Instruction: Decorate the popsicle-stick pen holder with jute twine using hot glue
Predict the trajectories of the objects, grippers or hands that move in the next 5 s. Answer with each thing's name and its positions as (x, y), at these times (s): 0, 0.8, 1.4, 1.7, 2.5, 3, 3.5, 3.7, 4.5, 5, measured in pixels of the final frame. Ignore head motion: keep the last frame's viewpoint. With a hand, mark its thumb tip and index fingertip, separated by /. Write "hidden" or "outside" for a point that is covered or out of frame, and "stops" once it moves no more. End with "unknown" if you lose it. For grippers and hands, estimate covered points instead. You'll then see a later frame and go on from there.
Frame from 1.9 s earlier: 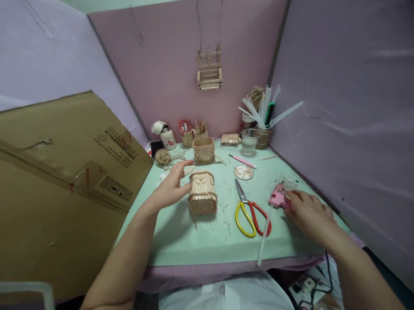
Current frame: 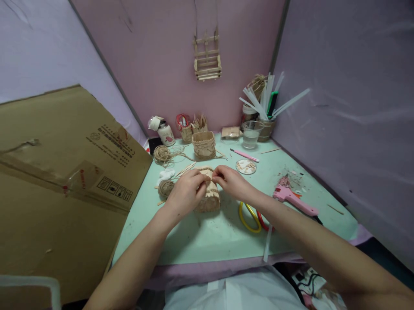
left hand: (206, 181)/(211, 184) (208, 181)/(212, 184) (209, 181)/(212, 182) (208, 180)/(210, 183) (209, 180)/(211, 183) (205, 177)/(210, 175) (200, 180)/(202, 164) (198, 183)/(198, 159) (194, 185)/(199, 180) (196, 178)/(198, 180)
right hand: (214, 177)/(214, 180) (222, 183)/(211, 182) (220, 176)/(212, 167) (215, 177)/(210, 169) (213, 178)/(211, 168) (219, 168)/(217, 163) (210, 175)/(203, 172) (201, 181)/(196, 180) (215, 174)/(216, 179) (218, 186)/(220, 191)

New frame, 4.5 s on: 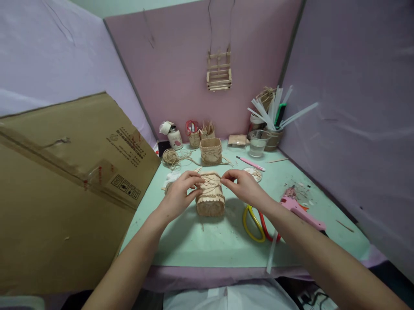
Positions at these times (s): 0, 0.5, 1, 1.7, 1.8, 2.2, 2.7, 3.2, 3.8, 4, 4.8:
left hand: (201, 188)/(206, 184) (203, 181)/(205, 184) (206, 180)/(207, 181) (207, 177)/(211, 179) (207, 178)/(212, 181) (207, 177)/(211, 176) (207, 173)/(211, 173) (207, 173)/(209, 173) (201, 179)/(201, 180) (204, 186)/(202, 184) (205, 187)/(206, 190)
right hand: (222, 179)/(222, 184) (224, 191)/(225, 196) (211, 196)/(211, 196) (217, 177)/(211, 177) (216, 175)/(210, 175) (212, 180)/(213, 182) (211, 183)/(209, 184) (208, 183)/(210, 185) (212, 183)/(211, 186) (212, 183)/(211, 186) (214, 188)/(210, 194)

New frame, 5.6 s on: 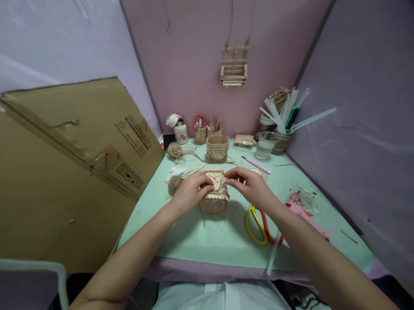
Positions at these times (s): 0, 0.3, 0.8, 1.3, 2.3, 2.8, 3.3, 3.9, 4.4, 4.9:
pink hot glue gun: (300, 213) (300, 213) (300, 213) (300, 213) (300, 213) (300, 213) (300, 213) (300, 213) (300, 213) (302, 188)
right hand: (226, 179)/(225, 178) (220, 181)/(218, 181) (223, 180)/(222, 185) (222, 180)/(218, 183) (221, 187)/(219, 189) (221, 188)/(221, 189) (224, 186)/(222, 187) (236, 183)/(234, 178) (301, 217)/(304, 213) (299, 192)/(291, 192)

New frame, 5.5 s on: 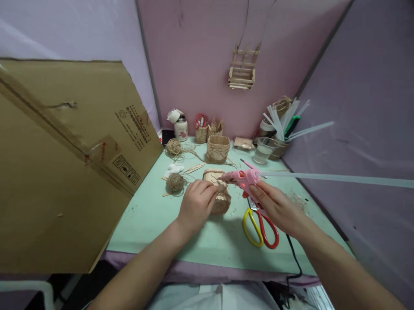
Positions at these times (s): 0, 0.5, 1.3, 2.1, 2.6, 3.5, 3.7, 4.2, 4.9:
pink hot glue gun: (248, 181) (246, 181) (246, 182) (245, 182) (277, 186) (298, 218) (301, 222) stops
right hand: (248, 184)/(244, 196) (246, 184)/(243, 197) (244, 184)/(245, 198) (244, 185)/(245, 200) (281, 189)/(266, 197) (274, 198)/(267, 191) (232, 186)/(228, 185) (224, 184)/(224, 190) (222, 182)/(222, 188)

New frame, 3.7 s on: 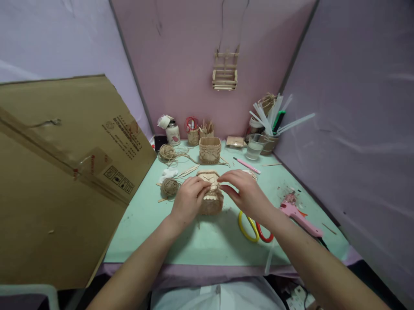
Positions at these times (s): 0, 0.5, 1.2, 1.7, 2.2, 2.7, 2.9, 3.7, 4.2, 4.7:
left hand: (210, 186)/(213, 186) (207, 189)/(210, 189) (206, 196)/(210, 192) (205, 197)/(209, 191) (205, 197)/(209, 192) (206, 197)/(210, 192) (206, 197)/(209, 192) (205, 197)/(210, 192) (206, 198)/(210, 192) (203, 195)/(204, 189)
right hand: (222, 186)/(218, 185) (215, 184)/(215, 190) (214, 182)/(213, 188) (212, 183)/(212, 190) (212, 186)/(210, 189) (213, 186)/(211, 189) (215, 181)/(210, 182) (211, 184)/(207, 188) (213, 183)/(207, 185) (226, 183)/(217, 183)

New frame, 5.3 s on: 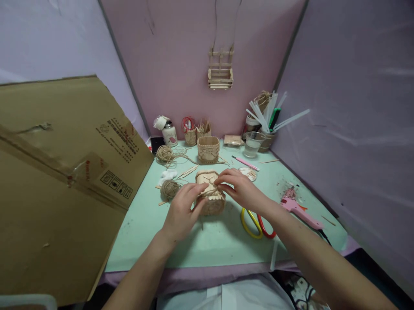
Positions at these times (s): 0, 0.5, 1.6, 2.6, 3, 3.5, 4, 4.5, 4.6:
left hand: (205, 197)/(209, 188) (203, 193)/(207, 188) (205, 185)/(206, 185) (203, 182)/(203, 181) (203, 182)/(203, 182) (204, 183)/(203, 185) stops

